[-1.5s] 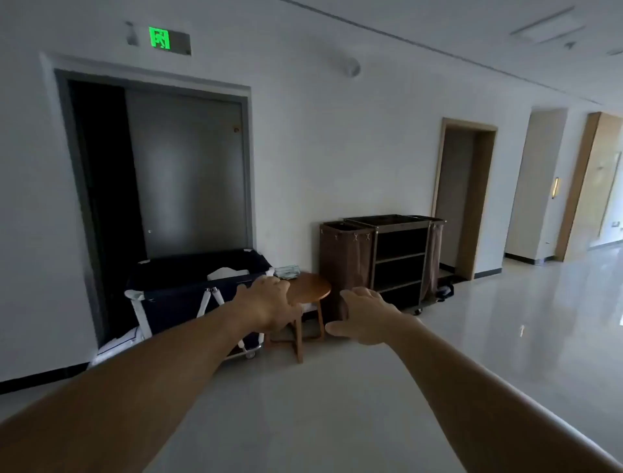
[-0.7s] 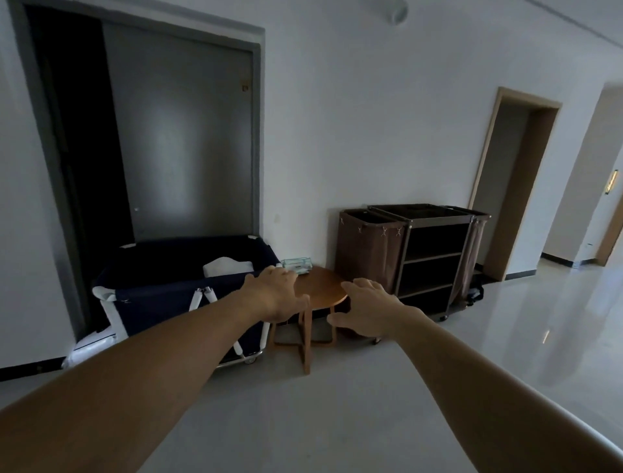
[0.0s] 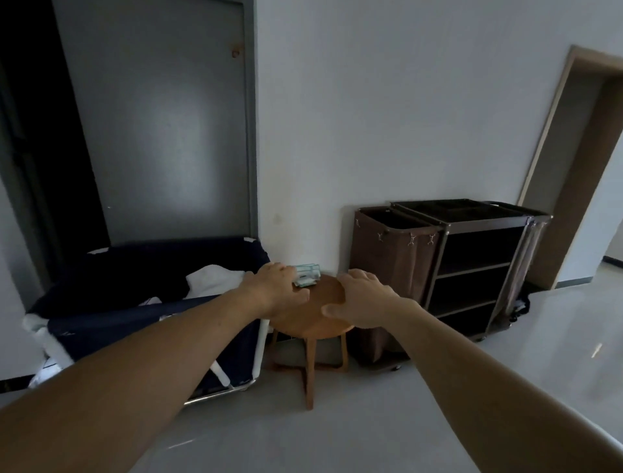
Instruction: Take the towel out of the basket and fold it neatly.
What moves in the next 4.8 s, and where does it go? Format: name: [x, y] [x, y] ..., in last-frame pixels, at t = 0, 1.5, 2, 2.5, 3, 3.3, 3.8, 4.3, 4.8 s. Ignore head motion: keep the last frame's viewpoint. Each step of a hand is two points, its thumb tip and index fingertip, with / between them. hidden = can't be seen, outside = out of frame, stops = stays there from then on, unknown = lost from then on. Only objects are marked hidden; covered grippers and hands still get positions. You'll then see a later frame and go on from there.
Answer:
white towel: [214, 279] [214, 279] [214, 279] [214, 279] [216, 280] [217, 247] [223, 224] [248, 213] [294, 199]
left hand: [310, 290]/[297, 271] [268, 248]/[264, 251] [228, 253]/[219, 254] [217, 270]/[209, 271] [220, 277]/[211, 270] [219, 253]/[207, 239] [225, 212]/[222, 211] [244, 191]/[244, 195] [298, 185]/[296, 181]
right hand: [322, 307]/[333, 273] [279, 247]/[280, 249] [241, 251]/[245, 250] [226, 274]/[229, 265] [227, 272]/[228, 275] [220, 231]/[217, 230] [228, 207]/[237, 195] [248, 201]/[255, 192] [296, 175]/[304, 170]

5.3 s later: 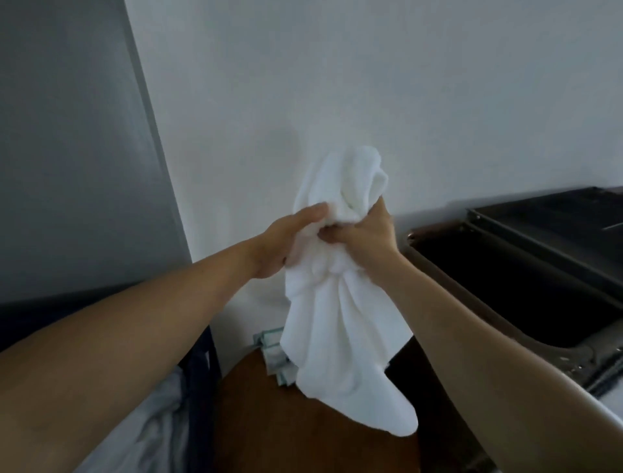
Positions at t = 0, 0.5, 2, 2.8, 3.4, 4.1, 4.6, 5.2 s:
white towel: [339, 297] [316, 391] [349, 384] [337, 364] [342, 361] [336, 354] stops
left hand: [329, 207]/[338, 221] [299, 365]/[305, 353] [359, 319]/[346, 297] [294, 297]/[289, 302] [339, 272]/[337, 276] [334, 252]/[330, 255] [337, 258]/[336, 255] [345, 250]/[340, 252]
right hand: [318, 229]/[346, 195] [353, 330]/[351, 308] [347, 284]/[340, 283] [380, 277]/[373, 278] [353, 263]/[357, 248] [346, 246]/[350, 248] [350, 253]/[351, 251] [338, 250]/[341, 255]

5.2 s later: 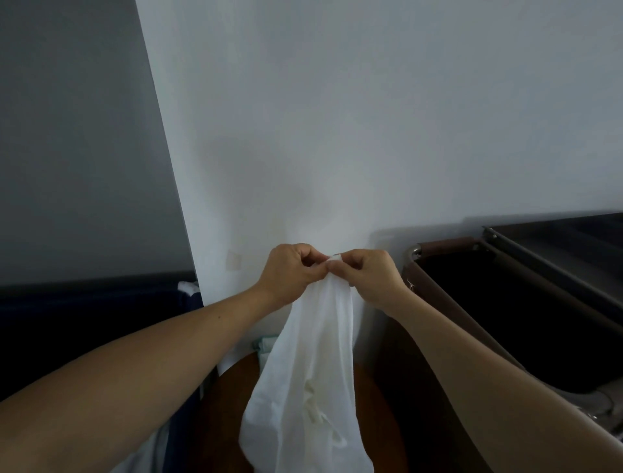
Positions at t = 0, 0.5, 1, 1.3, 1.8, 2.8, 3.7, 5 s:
white towel: [310, 375] [320, 346] [334, 332] [345, 323] [359, 328] [335, 330] [342, 326] [324, 337]
left hand: [333, 262]/[329, 263] [306, 266]/[305, 279] [331, 276]/[325, 260] [326, 288]/[322, 280] [333, 337]/[331, 316] [270, 264]/[275, 266] [284, 272]/[279, 281] [304, 245]/[305, 237]
right hand: [326, 261]/[328, 266] [364, 200]/[365, 210] [374, 169]/[374, 194] [396, 147]/[389, 173] [410, 142]/[402, 167] [438, 196]/[432, 215] [379, 204]/[385, 220] [349, 254]/[366, 264]

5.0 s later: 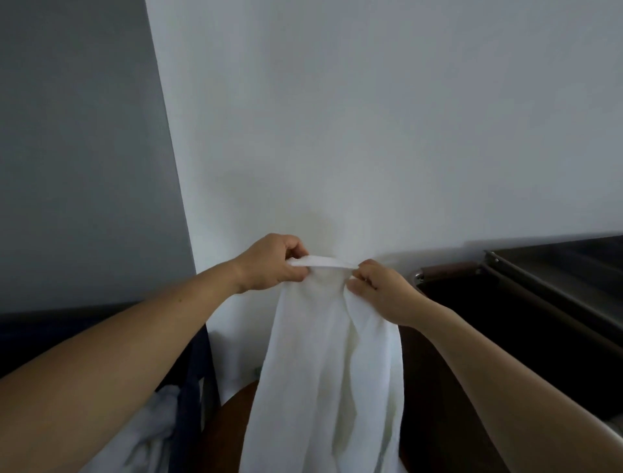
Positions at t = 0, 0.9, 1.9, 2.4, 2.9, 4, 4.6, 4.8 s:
white towel: [326, 366] [330, 371] [327, 369] [331, 368] [326, 361] [326, 384] [322, 298] [331, 299]
left hand: [306, 273]/[307, 265] [289, 275]/[280, 278] [277, 272]/[275, 274] [296, 284]/[297, 272] [286, 261]/[292, 266] [335, 273]/[325, 262] [328, 138]/[341, 140] [335, 152]/[348, 153]
right hand: [350, 281]/[366, 292] [347, 284]/[364, 295] [339, 287]/[354, 300] [344, 281]/[364, 292] [349, 272]/[357, 281] [353, 267]/[325, 271] [361, 255]/[368, 206] [362, 267]/[354, 231]

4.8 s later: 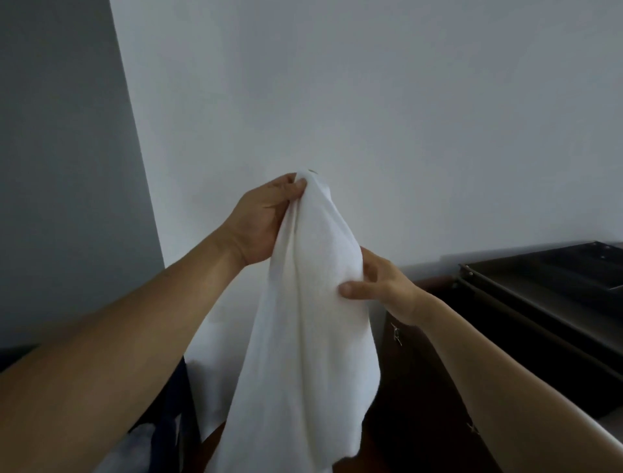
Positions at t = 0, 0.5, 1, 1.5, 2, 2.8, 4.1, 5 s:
white towel: [307, 327] [285, 350] [270, 370] [280, 357] [287, 331] [310, 318] [291, 313] outside
left hand: [305, 181]/[317, 181] [223, 220]/[229, 216] [204, 253]/[208, 248] [199, 235]/[203, 230] [175, 207]/[179, 203] [180, 186]/[182, 187] [153, 215]/[152, 212] outside
right hand: [337, 292]/[328, 255] [360, 344]/[357, 328] [368, 343]/[353, 331] [374, 310]/[387, 310] [372, 222]/[380, 224] [398, 183]/[409, 189] [378, 218]/[386, 211] outside

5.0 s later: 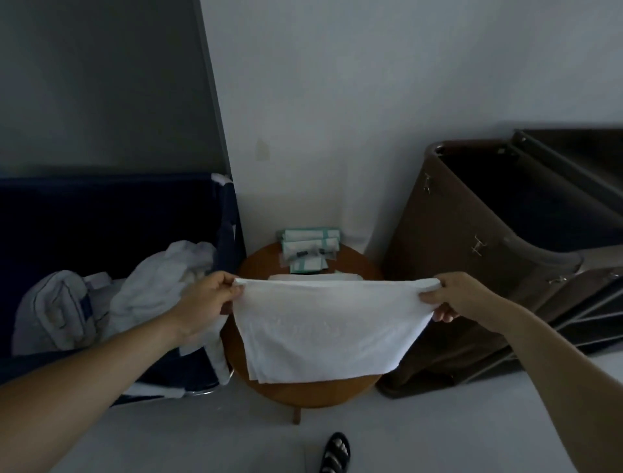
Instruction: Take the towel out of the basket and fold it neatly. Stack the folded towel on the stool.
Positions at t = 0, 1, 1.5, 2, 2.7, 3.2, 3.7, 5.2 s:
white towel: [326, 327] [321, 314] [321, 315] [320, 321] [322, 324] [324, 327] [326, 313] [316, 314]
left hand: [239, 287]/[244, 288] [268, 278]/[265, 283] [270, 282]/[262, 282] [278, 322]/[263, 319] [273, 354]/[269, 358] [283, 337]/[253, 341] [282, 311]/[279, 307] [294, 292]/[281, 272]
right hand: [421, 298]/[422, 301] [360, 282]/[363, 288] [358, 285]/[365, 291] [364, 319]/[376, 322] [386, 344]/[390, 358] [372, 335]/[384, 337] [363, 302]/[371, 298] [310, 299]/[315, 279]

